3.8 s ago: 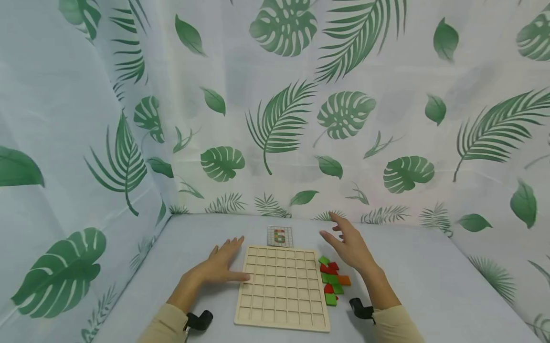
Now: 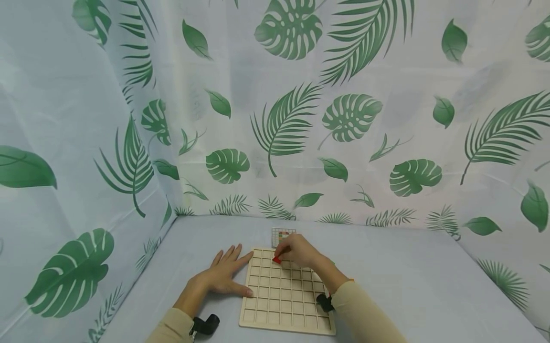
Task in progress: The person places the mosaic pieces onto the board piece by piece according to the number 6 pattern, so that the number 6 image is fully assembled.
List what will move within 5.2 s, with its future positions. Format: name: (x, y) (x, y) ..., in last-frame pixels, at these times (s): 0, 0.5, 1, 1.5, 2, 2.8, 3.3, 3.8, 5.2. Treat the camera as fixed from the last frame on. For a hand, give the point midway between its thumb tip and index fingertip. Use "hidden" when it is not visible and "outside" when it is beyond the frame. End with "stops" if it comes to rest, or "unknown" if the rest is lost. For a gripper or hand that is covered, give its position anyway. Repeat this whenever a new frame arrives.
orange square mosaic piece: (350, 283) (350, 283) (350, 283) (350, 283) (350, 283) (350, 283) (350, 283) (350, 283) (328, 254)
right hand: (286, 257) (285, 261) (285, 262) (285, 262) (301, 249) (330, 253) (343, 259) (352, 276) (336, 254)

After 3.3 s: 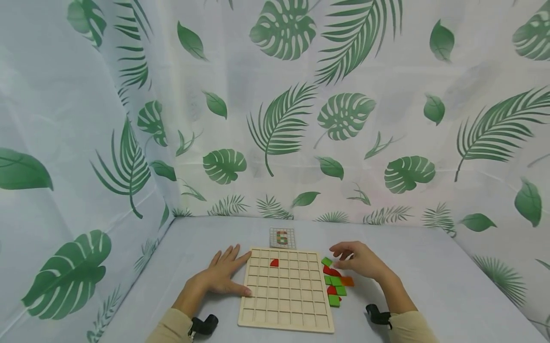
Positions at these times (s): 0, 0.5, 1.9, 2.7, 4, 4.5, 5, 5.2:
orange square mosaic piece: (348, 281) (348, 281) (325, 252) (300, 253) (285, 257) (283, 262) stops
right hand: (340, 257) (350, 273) (333, 252) (308, 250) (292, 256) (291, 259) stops

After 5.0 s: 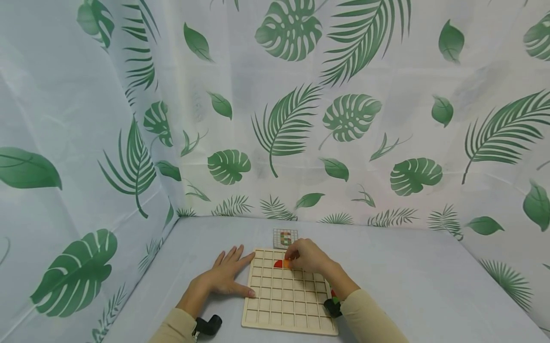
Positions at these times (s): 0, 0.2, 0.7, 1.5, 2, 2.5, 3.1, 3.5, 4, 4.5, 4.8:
red quarter-circle mosaic piece: (331, 273) (331, 273) (331, 273) (331, 273) (331, 273) (331, 273) (331, 271) (331, 269) (324, 258) (309, 258) (302, 258)
right hand: (295, 262) (296, 262) (297, 262) (313, 249) (332, 253) (337, 265) (337, 271) (338, 269) (331, 259) (317, 256) (310, 256)

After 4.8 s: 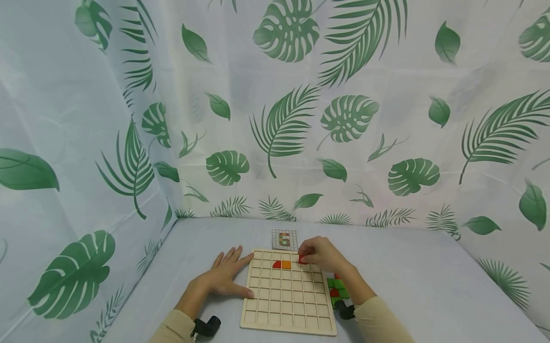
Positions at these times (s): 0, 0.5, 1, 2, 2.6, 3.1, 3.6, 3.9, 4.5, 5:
right hand: (309, 257) (305, 259) (303, 261) (303, 266) (309, 259) (329, 250) (335, 259) stops

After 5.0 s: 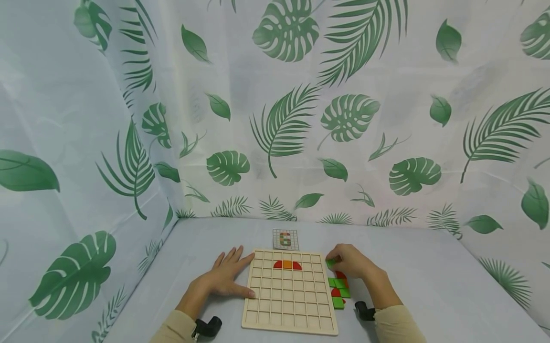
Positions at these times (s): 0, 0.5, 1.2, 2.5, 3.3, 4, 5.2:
green square mosaic piece: (331, 263) (314, 255) (294, 260) (279, 271) stops
right hand: (337, 263) (319, 256) (300, 261) (286, 275) (284, 276) (283, 275) (329, 257)

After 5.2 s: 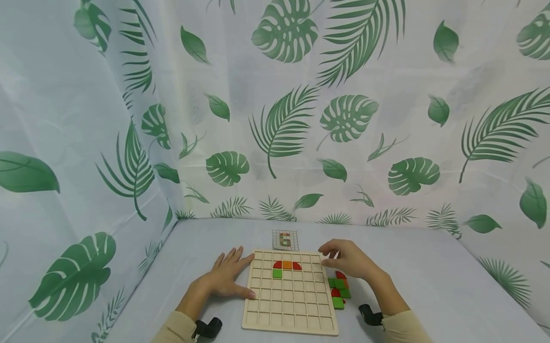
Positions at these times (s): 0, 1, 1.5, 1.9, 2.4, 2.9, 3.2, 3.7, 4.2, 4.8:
orange square mosaic piece: (346, 283) (346, 283) (347, 283) (348, 284) (350, 283) (351, 279) (348, 271) (320, 261) (302, 262) (284, 272)
right hand: (329, 257) (352, 280) (353, 282) (358, 281) (361, 281) (362, 279) (355, 270) (326, 258) (309, 259) (292, 270)

